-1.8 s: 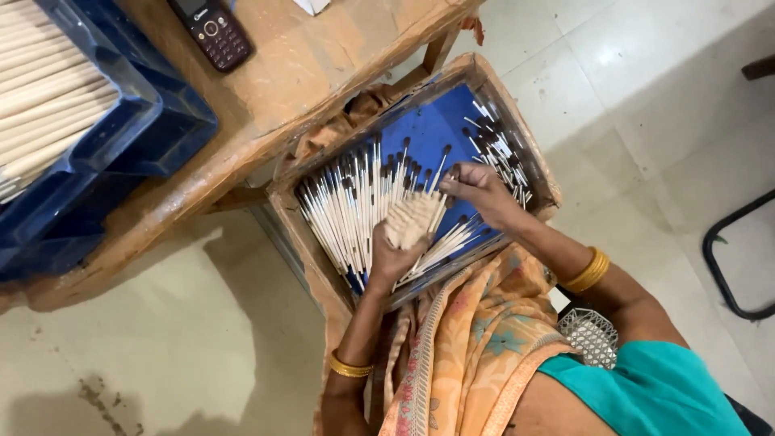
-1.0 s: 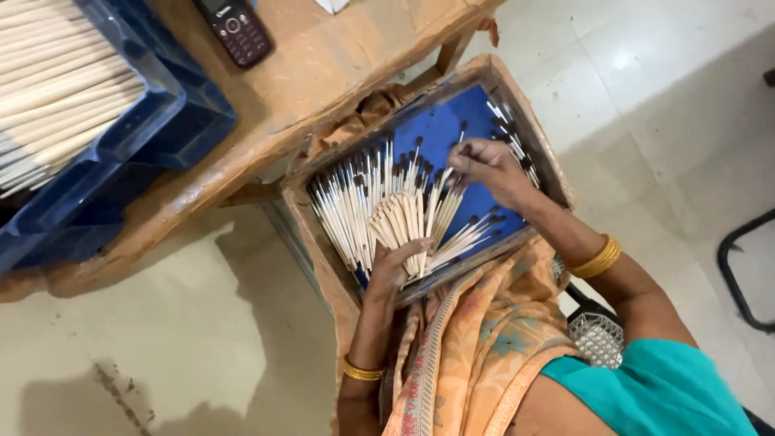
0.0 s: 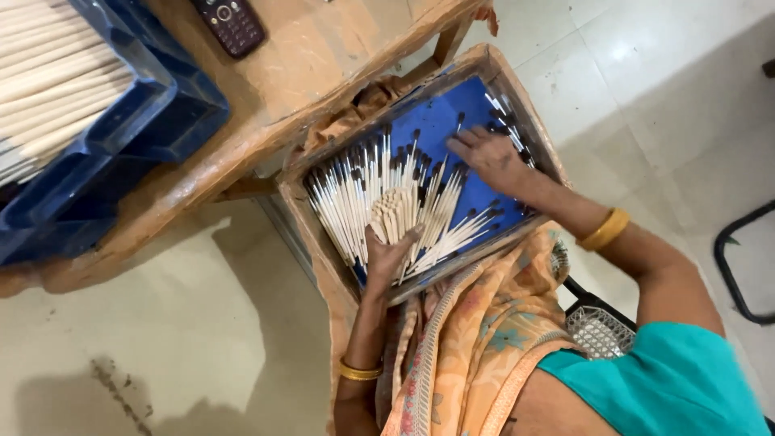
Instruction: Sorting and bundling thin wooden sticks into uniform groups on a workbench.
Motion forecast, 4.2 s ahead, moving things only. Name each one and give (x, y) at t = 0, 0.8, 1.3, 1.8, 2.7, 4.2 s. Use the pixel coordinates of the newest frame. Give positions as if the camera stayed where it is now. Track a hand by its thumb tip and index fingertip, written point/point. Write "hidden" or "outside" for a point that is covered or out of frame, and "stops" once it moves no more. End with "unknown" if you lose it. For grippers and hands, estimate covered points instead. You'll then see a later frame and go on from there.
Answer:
bundle of wooden sticks: (395, 218) (408, 222) (421, 218) (422, 222) (400, 230) (395, 233)
left hand: (417, 231)/(405, 214) (431, 239)/(425, 219) (440, 240)/(428, 217) (445, 238)/(435, 218) (423, 248)/(412, 233) (418, 239)/(413, 227)
right hand: (465, 165)/(453, 149) (463, 171)/(455, 172) (452, 192)/(449, 194) (454, 196)/(453, 198) (318, 104)/(307, 84) (344, 48)/outside

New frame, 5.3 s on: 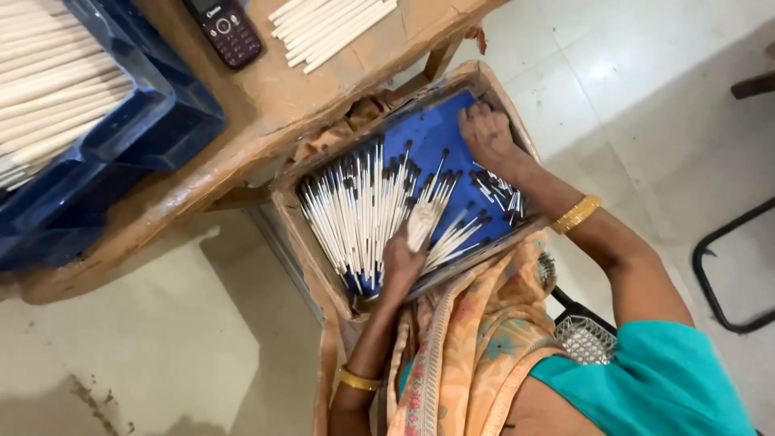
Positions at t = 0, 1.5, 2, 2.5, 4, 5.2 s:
bundle of wooden sticks: (421, 224) (395, 253) (407, 235) (419, 244) (407, 254) (399, 245)
left hand: (426, 241)/(418, 222) (417, 256)/(410, 245) (430, 240)/(430, 228) (430, 248)/(430, 233) (416, 258)/(409, 246) (424, 248)/(420, 239)
right hand: (472, 130)/(467, 111) (478, 145)/(475, 127) (458, 180)/(453, 184) (449, 197)/(448, 199) (456, 167)/(459, 159) (440, 204)/(440, 208)

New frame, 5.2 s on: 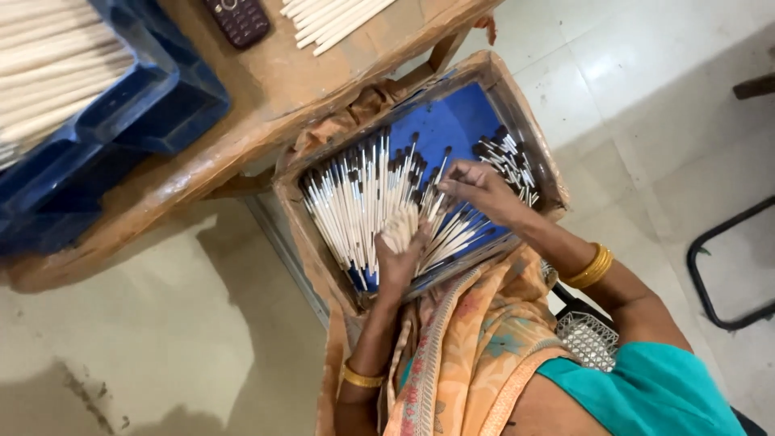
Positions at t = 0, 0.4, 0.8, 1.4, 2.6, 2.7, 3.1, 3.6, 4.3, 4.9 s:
bundle of wooden sticks: (401, 228) (388, 248) (390, 241) (405, 221) (401, 220) (404, 221) (430, 233) (384, 243) (410, 237) (392, 232)
left hand: (426, 231)/(422, 223) (405, 252)/(400, 250) (417, 240)/(413, 232) (429, 221)/(433, 216) (425, 223)/(429, 210) (429, 222)/(434, 211) (433, 236)/(431, 219) (406, 239)/(404, 229) (418, 241)/(415, 230) (414, 231)/(418, 221)
right hand: (445, 187)/(444, 191) (491, 147)/(491, 141) (480, 127)/(473, 119) (460, 162)/(457, 161) (460, 161)/(456, 161) (460, 170)/(455, 173) (446, 188)/(445, 192) (460, 140)/(458, 132) (438, 181)/(439, 176) (441, 178)/(439, 180)

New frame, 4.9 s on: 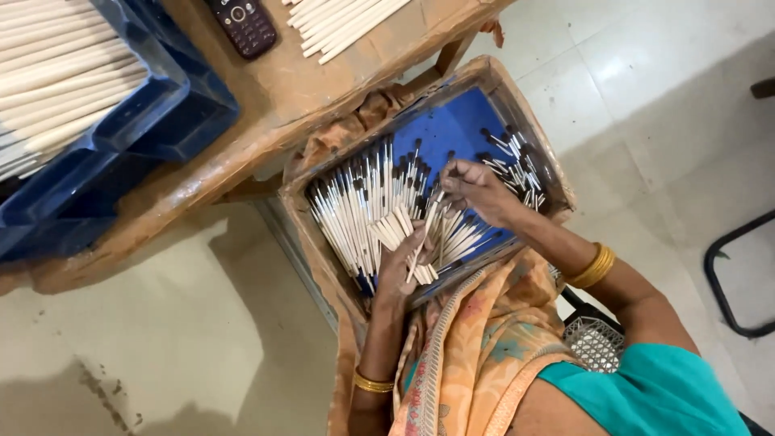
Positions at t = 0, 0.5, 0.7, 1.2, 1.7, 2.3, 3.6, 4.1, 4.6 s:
bundle of wooden sticks: (398, 235) (437, 251) (442, 253) (408, 249) (422, 226) (423, 241) (416, 220) (420, 246) (409, 223)
left hand: (420, 234)/(424, 223) (431, 257)/(427, 232) (445, 261)/(441, 238) (431, 248)/(423, 238) (440, 222)/(447, 228) (434, 246)/(426, 239) (436, 218)/(440, 206) (433, 250)/(428, 235) (431, 224)/(427, 214)
right hand: (446, 181)/(444, 183) (453, 201)/(456, 200) (486, 186)/(486, 176) (493, 168)/(498, 162) (485, 173)/(479, 175) (488, 155)/(488, 137) (471, 163)/(469, 163) (488, 183)/(491, 178) (472, 157)/(473, 154)

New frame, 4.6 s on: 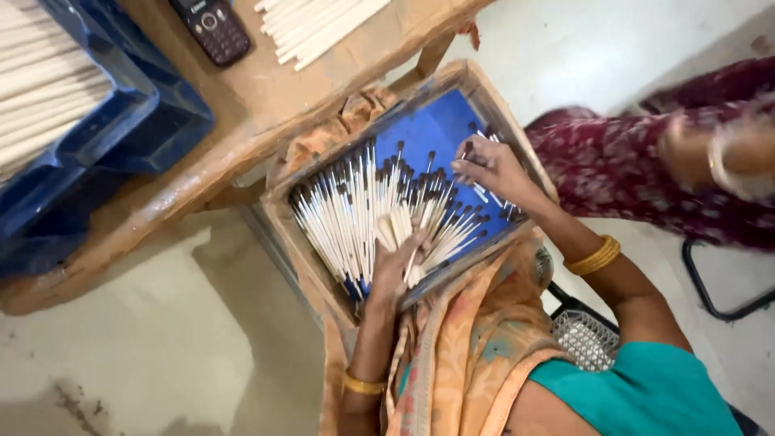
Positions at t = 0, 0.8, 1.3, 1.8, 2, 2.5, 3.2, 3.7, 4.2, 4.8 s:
bundle of wooden sticks: (397, 234) (395, 250) (405, 231) (408, 252) (394, 254) (409, 234) (449, 235) (406, 229) (418, 234) (414, 244)
left hand: (420, 235)/(416, 224) (411, 254)/(407, 242) (424, 232)/(427, 221) (415, 255)/(413, 243) (408, 255)/(409, 245) (428, 234)/(429, 224) (437, 251)/(439, 223) (429, 229)/(428, 221) (436, 234)/(441, 227) (427, 249)/(425, 243)
right hand: (459, 165)/(461, 161) (487, 156)/(487, 145) (454, 180)/(450, 183) (464, 184)/(466, 177) (471, 158)/(472, 152) (456, 188)/(453, 190) (484, 182)/(483, 173) (462, 175)/(460, 171) (470, 192)/(470, 190) (496, 190)/(496, 179)

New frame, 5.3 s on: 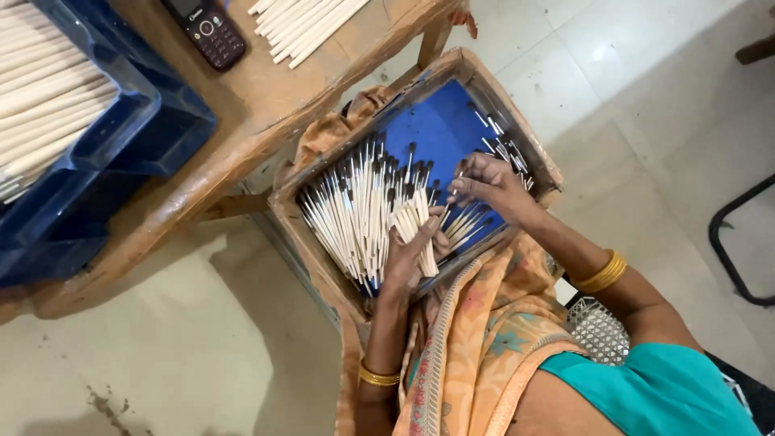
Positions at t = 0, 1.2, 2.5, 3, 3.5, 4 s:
bundle of wooden sticks: (413, 226) (418, 228) (404, 234) (402, 245) (393, 233) (411, 236)
left hand: (435, 220)/(438, 208) (447, 225)/(443, 216) (422, 226)/(428, 217) (413, 243)/(410, 229) (414, 231)/(416, 215) (429, 235)/(428, 223)
right hand: (460, 181)/(459, 178) (471, 177)/(471, 175) (451, 183)/(448, 178) (463, 157)/(469, 154) (455, 153)/(456, 151) (445, 191)/(444, 197)

